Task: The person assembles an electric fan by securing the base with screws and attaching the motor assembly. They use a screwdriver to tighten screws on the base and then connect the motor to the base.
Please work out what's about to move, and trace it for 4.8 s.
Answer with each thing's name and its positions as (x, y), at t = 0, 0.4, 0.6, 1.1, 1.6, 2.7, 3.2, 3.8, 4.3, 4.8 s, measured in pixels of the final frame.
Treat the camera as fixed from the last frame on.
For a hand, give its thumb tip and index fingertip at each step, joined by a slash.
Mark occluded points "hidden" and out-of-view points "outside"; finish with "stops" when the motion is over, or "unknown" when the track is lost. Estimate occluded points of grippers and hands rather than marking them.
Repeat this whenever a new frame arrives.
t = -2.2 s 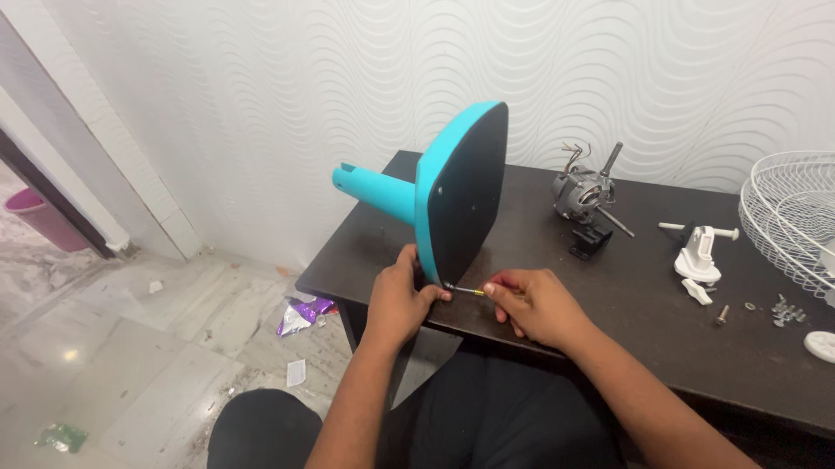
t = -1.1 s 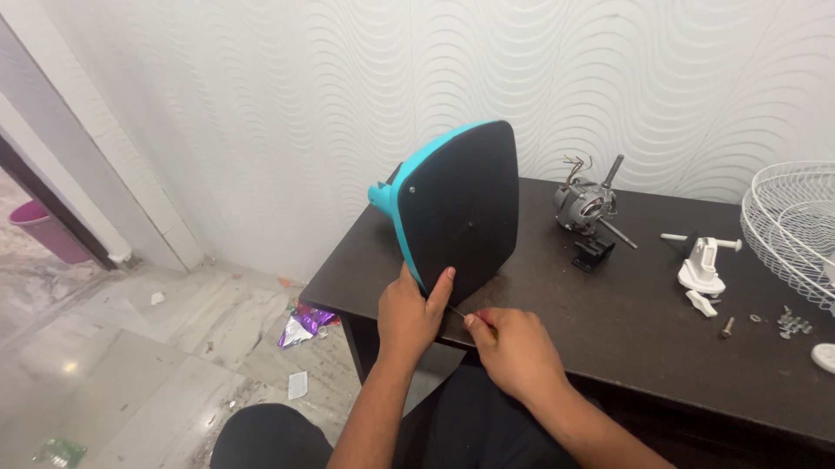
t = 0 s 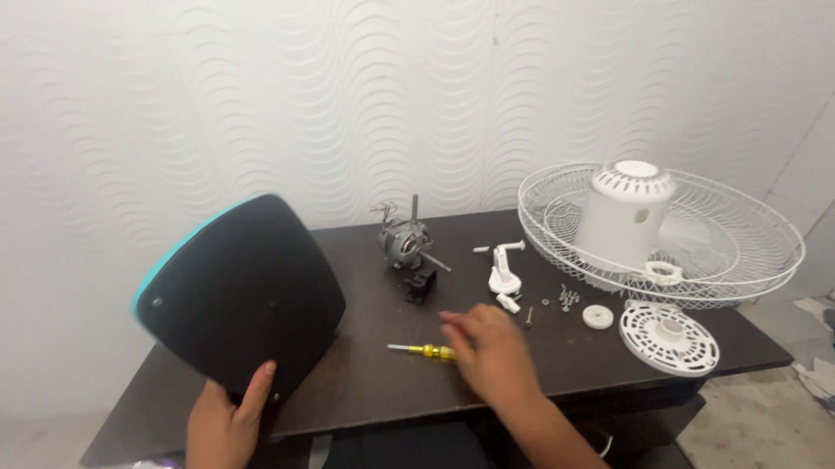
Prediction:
teal fan base with black bottom plate: (245, 300) (246, 298) (242, 297) (247, 298) (246, 304) (246, 302) (263, 305) (241, 299) stops
left hand: (269, 364)/(241, 357) (268, 361)/(244, 356) (268, 362)/(242, 359) (269, 362)/(243, 360) (267, 363)/(242, 361) (269, 363)/(246, 372) (281, 365)/(259, 370) (266, 363)/(244, 377) (267, 363)/(246, 373) (269, 363)/(244, 381)
right hand: (450, 330)/(447, 317) (583, 308)/(583, 295) (576, 308)/(573, 298) (571, 317)/(569, 305) (567, 312)/(569, 303) (569, 309)/(569, 296) (579, 314)/(582, 305) (569, 317)/(574, 302) (564, 316)/(570, 307) (562, 315)/(574, 312)

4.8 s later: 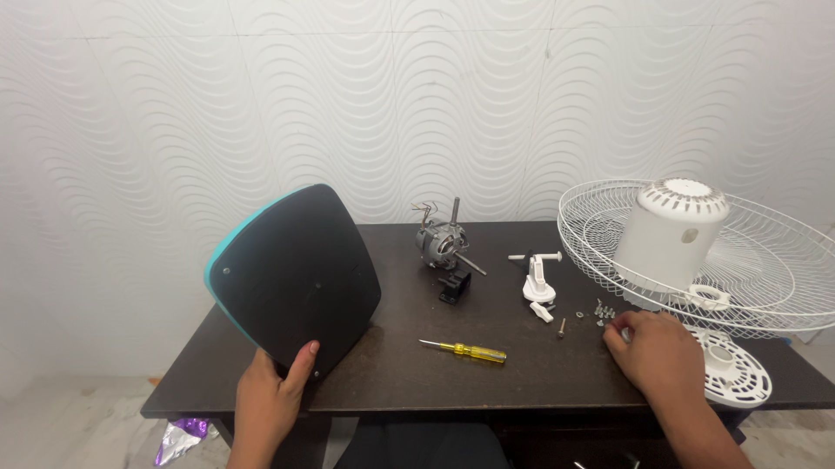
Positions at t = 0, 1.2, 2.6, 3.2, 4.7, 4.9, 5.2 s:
teal fan base with black bottom plate: (296, 284) (296, 286) (310, 289) (309, 289) (327, 298) stops
left hand: (315, 344)/(290, 359) (314, 345)/(292, 356) (313, 343)/(300, 346) (314, 344)/(301, 350) (299, 344)/(296, 329) stops
right hand: (606, 330)/(619, 328) (606, 337)/(620, 334) (605, 319)/(615, 317) (600, 331)/(602, 320) (377, 319)/(380, 317) (378, 324)/(381, 326) (375, 328)/(377, 331)

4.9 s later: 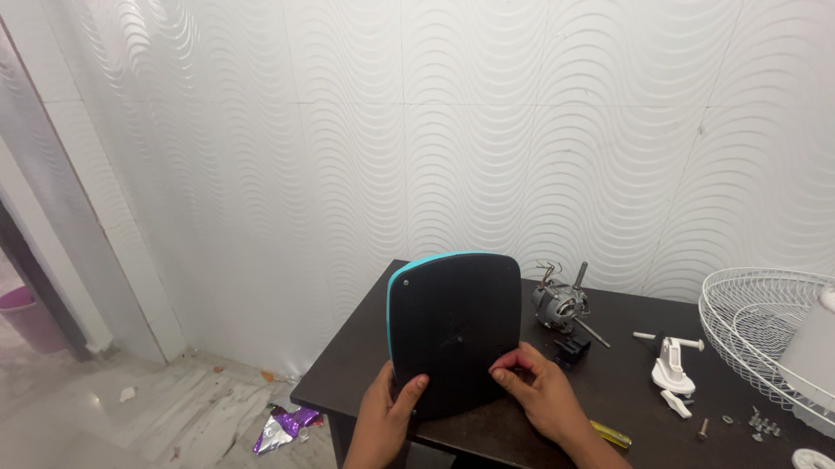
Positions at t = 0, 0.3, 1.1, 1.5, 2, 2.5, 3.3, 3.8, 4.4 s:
teal fan base with black bottom plate: (454, 336) (455, 339) (437, 338) (430, 337) (401, 360) (419, 366) (426, 370) (430, 366) (434, 367)
small silver screw: hidden hidden hidden hidden (496, 365) (494, 355) (504, 356) (508, 354) (520, 333)
left hand: (424, 374)/(420, 365) (424, 374)/(420, 363) (424, 372)/(392, 351) (374, 357)/(320, 328) (352, 352)/(306, 328) (401, 308)/(374, 270) (477, 347)/(478, 308) (478, 340)/(481, 300) (483, 342)/(484, 304)
right hand: (495, 375)/(497, 378) (493, 378)/(493, 382) (504, 370)/(502, 372) (499, 372)/(499, 369) (500, 371)/(499, 368) (502, 366)/(498, 355) (507, 360)/(507, 351) (509, 359)/(510, 348) (525, 343)/(529, 333)

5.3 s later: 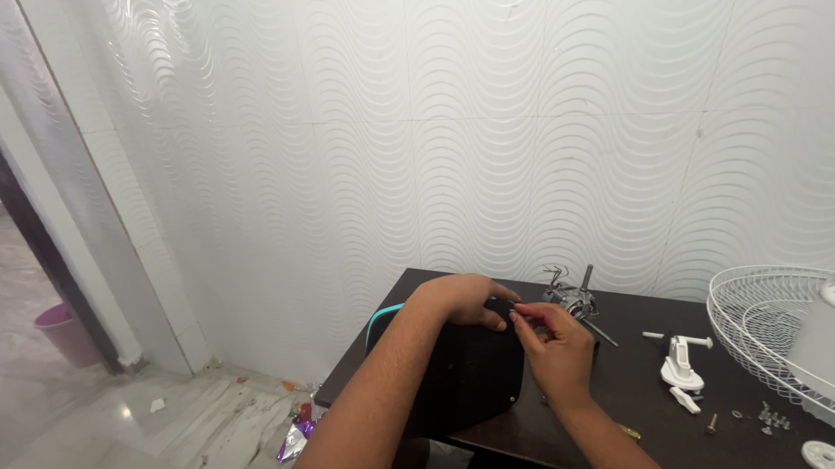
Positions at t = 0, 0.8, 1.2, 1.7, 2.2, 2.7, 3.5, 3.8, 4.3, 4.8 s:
yellow-handled screwdriver: (624, 429) (624, 429) (624, 429) (624, 429) (624, 429) (624, 429) (624, 429) (624, 429) (583, 367) (542, 332)
right hand: (515, 315)/(518, 306) (513, 314)/(518, 307) (515, 317)/(518, 308) (512, 312)/(517, 306) (509, 316)/(512, 308) (514, 321)/(520, 308) (558, 324)/(562, 321) (596, 404)/(602, 382) (580, 371)/(589, 357) (549, 341)/(555, 319)

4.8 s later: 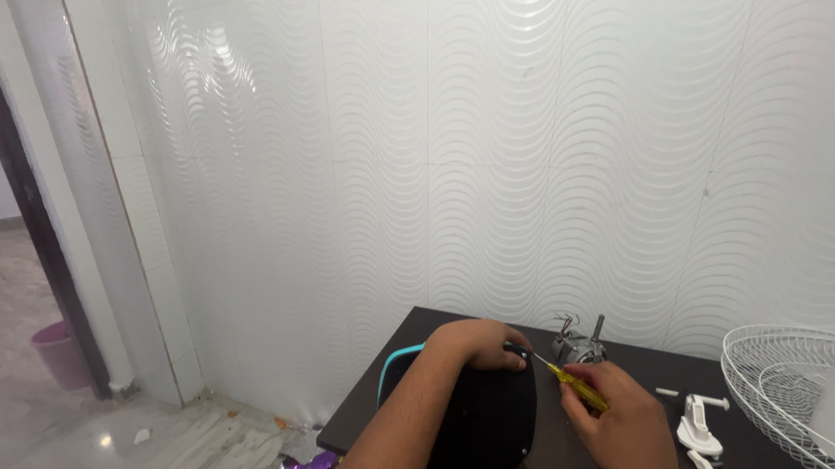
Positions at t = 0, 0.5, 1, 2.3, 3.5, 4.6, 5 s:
yellow-handled screwdriver: hidden hidden hidden (535, 390) (538, 382) (540, 425) (599, 420)
left hand: (522, 370)/(527, 353) (522, 366)/(529, 349) (523, 372)/(528, 353) (521, 367)/(528, 345) (520, 366)/(516, 345) (513, 390)/(496, 356) (516, 391)/(496, 362)
right hand: (564, 387)/(570, 365) (556, 386)/(561, 364) (556, 390)/(562, 370) (556, 368)/(578, 345) (561, 370)/(580, 352) (550, 375)/(558, 362) (544, 374)/(558, 366)

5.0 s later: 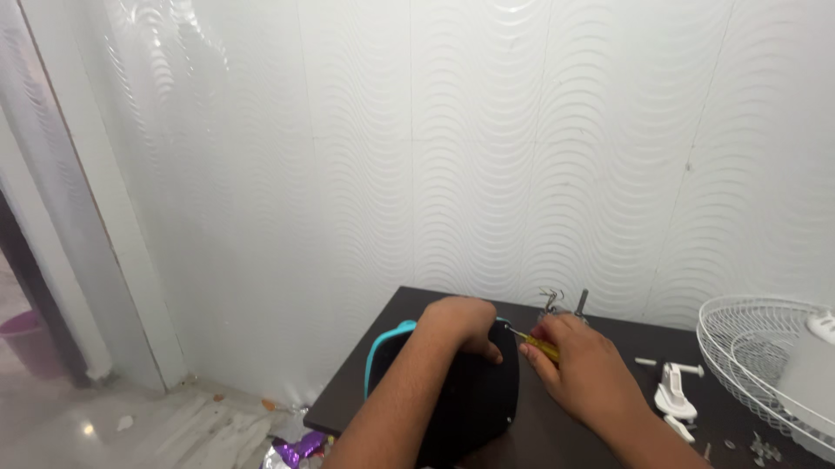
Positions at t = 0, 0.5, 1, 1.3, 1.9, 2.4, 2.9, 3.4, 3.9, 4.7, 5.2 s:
teal fan base with black bottom plate: (444, 392) (436, 386) (440, 389) (444, 387) (445, 387) (446, 384) (444, 390) (451, 380) (444, 383) (456, 362) (462, 357)
yellow-handled screwdriver: (540, 345) (547, 344) (535, 342) (533, 336) (532, 331) (527, 329) (528, 337) (524, 329) (524, 336) (546, 351) hidden
small silver screw: (506, 326) (506, 325) (504, 322) (506, 319) (504, 320) (503, 317) (503, 323) (504, 313) (504, 321) (503, 305) hidden
left hand: (494, 365)/(475, 337) (490, 361)/(474, 335) (493, 359)/(477, 332) (496, 358)/(481, 332) (493, 358)/(479, 334) (491, 359)/(475, 334) (492, 366)/(477, 336) (492, 355)/(477, 334) (490, 356)/(482, 328) (497, 345)/(487, 310) (506, 341)/(498, 308)
right hand: (521, 346)/(534, 338) (526, 336)/(538, 334) (532, 334)/(540, 339) (537, 356)/(528, 329) (525, 329)/(529, 328) (523, 326)/(525, 337) (529, 340)/(533, 338) (518, 334)/(532, 344) (520, 329)/(524, 340) (543, 353)/(544, 349) unknown

